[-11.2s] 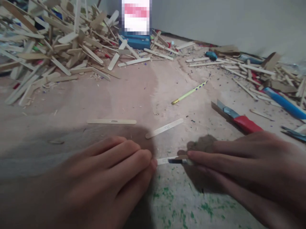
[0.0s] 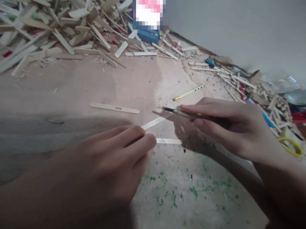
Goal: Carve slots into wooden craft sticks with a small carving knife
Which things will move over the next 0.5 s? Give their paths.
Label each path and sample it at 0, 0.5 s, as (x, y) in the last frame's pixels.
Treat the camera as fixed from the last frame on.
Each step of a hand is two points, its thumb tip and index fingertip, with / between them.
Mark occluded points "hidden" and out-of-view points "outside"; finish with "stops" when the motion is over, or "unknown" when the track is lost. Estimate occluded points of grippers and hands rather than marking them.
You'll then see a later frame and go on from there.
left hand: (136, 155)/(135, 171) (142, 156)/(148, 153)

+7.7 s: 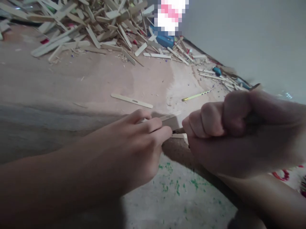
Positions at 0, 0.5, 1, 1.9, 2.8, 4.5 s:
small carving knife: (210, 125) (209, 121) (209, 118) (203, 129) (202, 137) (247, 107)
left hand: (158, 142)/(150, 159) (158, 140)/(150, 155) (154, 146)/(148, 157) (156, 150)/(142, 163) (149, 150)/(150, 152) (153, 141)/(150, 153)

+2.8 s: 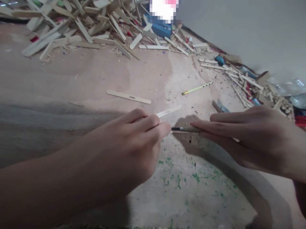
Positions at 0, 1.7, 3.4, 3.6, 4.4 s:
small carving knife: (203, 130) (251, 96) hidden (197, 127) hidden
left hand: (149, 146)/(150, 148) (152, 137)/(151, 149) (152, 140)/(148, 149) (153, 140)/(148, 148) (148, 141)/(146, 151)

